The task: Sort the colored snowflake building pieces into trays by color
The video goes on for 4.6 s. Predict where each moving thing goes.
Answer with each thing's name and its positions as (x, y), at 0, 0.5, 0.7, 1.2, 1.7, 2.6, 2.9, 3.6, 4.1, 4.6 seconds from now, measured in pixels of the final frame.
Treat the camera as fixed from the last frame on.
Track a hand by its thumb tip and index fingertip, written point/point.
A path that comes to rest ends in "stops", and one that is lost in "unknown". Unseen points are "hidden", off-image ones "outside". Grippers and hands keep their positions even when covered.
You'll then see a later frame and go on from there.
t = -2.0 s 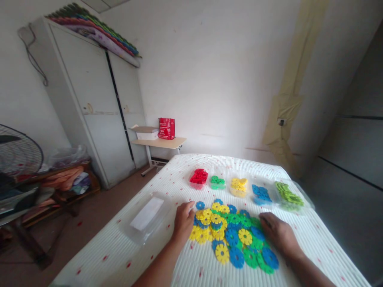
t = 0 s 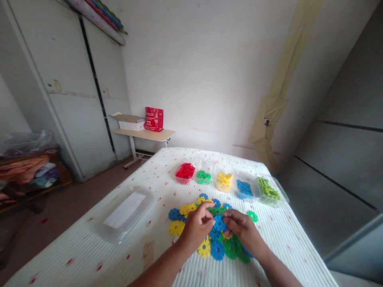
blue snowflake piece: (220, 222) (243, 190) hidden hidden hidden hidden hidden hidden hidden hidden
green snowflake piece: (253, 216) (253, 216) (253, 216) (252, 215) (249, 214) (232, 204) (210, 170) hidden hidden hidden
left hand: (212, 222)/(215, 206) (197, 203)/(199, 197) (186, 199)/(189, 194) (178, 198)/(183, 195) (179, 199)/(182, 197) (179, 200)/(183, 198) (178, 201)/(183, 198) (178, 200)/(183, 198) (187, 213)/(189, 201) (188, 220)/(193, 207)
right hand: (224, 218)/(222, 220) (243, 192)/(242, 189) (256, 189)/(252, 187) (253, 214)/(252, 212) (250, 215)/(248, 212) (234, 209)/(233, 206) (213, 173)/(213, 170) (244, 208)/(243, 209) stops

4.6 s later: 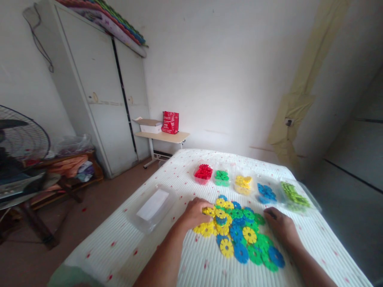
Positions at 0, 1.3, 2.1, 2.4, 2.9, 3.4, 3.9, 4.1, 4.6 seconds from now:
yellow snowflake piece: (209, 211) (216, 207) (247, 182) hidden hidden hidden hidden hidden hidden
left hand: (209, 219)/(213, 207) (218, 212)/(222, 205) (212, 207)/(216, 203) (205, 205)/(209, 202) (219, 210)/(218, 205) (219, 201)/(222, 200) (216, 202)/(221, 199) (219, 199)/(224, 197) (231, 185)/(232, 178)
right hand: (266, 213)/(264, 215) (239, 203)/(237, 204) (250, 179)/(251, 176) (254, 202)/(252, 204) (260, 212)/(257, 214) stops

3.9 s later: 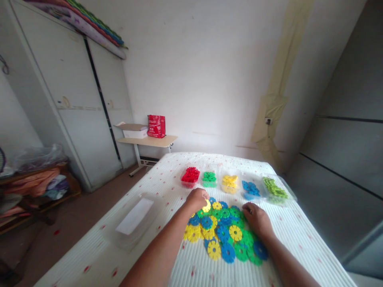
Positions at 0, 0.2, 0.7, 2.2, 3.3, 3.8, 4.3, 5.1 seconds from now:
blue snowflake piece: hidden hidden hidden (235, 213) (239, 216) (253, 188) hidden hidden
left hand: (203, 205)/(208, 201) (206, 202)/(211, 198) (217, 186)/(218, 179) (182, 210)/(187, 209) stops
right hand: (245, 210)/(242, 212) (245, 209)/(242, 211) (245, 209)/(242, 211) (237, 217)/(230, 212) (241, 223)/(234, 213) (252, 190)/(252, 183) (246, 205)/(241, 205) (239, 227)/(236, 219)

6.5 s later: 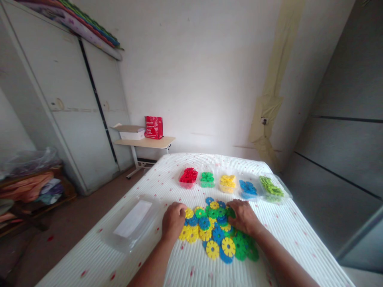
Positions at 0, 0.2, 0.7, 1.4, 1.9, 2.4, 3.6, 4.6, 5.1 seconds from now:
green snowflake piece: (230, 213) (233, 205) (209, 177) hidden hidden hidden hidden hidden hidden
yellow snowflake piece: (189, 214) (189, 214) (189, 214) (186, 206) (218, 181) hidden hidden hidden hidden
blue snowflake piece: hidden hidden hidden (233, 209) (233, 209) (233, 209) (221, 204) (245, 187) hidden
green snowflake piece: hidden hidden hidden hidden hidden hidden (236, 218) (236, 218) (248, 215)
left hand: (181, 210)/(186, 210) (181, 211)/(186, 210) (181, 210)/(186, 208) (182, 207)/(186, 205) (214, 178)/(216, 177) (198, 194)/(203, 193) (177, 207)/(182, 205) stops
right hand: (232, 217)/(227, 207) (234, 207)/(230, 197) (209, 177)/(210, 172) (242, 213)/(243, 219) (240, 212)/(240, 218) (241, 211)/(237, 210) (222, 211)/(217, 202) (250, 189)/(246, 186) (252, 229)/(240, 212)

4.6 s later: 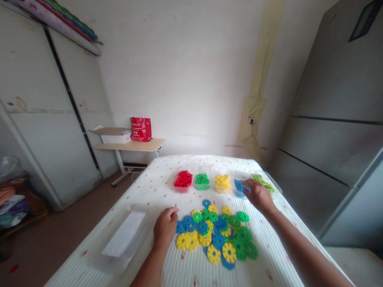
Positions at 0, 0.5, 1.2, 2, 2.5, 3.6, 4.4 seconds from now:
green snowflake piece: (243, 216) (249, 216) (252, 216) hidden hidden hidden hidden
green snowflake piece: (198, 217) (198, 217) (198, 217) (198, 217) (198, 217) (204, 210) (204, 200)
left hand: (173, 214)/(178, 211) (173, 213)/(178, 211) (174, 213)/(178, 211) (178, 215)/(183, 212) (194, 221)/(195, 213) (204, 216)/(204, 205) (203, 206)/(203, 197)
right hand: (245, 188)/(241, 186) (249, 227)/(237, 212) (247, 220)/(241, 211) (232, 197)/(229, 197) (249, 211)/(245, 211) stops

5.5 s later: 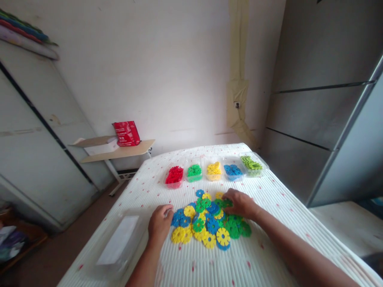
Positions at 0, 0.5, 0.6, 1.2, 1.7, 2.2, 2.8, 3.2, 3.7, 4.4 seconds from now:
green snowflake piece: (227, 203) (229, 200) (228, 205) (228, 205) (229, 201) (228, 203) (197, 174) hidden hidden hidden
right hand: (226, 210)/(223, 202) (231, 202)/(227, 198) (233, 200)/(229, 195) (234, 207)/(227, 202) (233, 204)/(228, 199) (229, 209)/(222, 197) (200, 180)/(193, 171) (197, 193)/(190, 191) (194, 217)/(184, 210) (190, 220)/(185, 210)

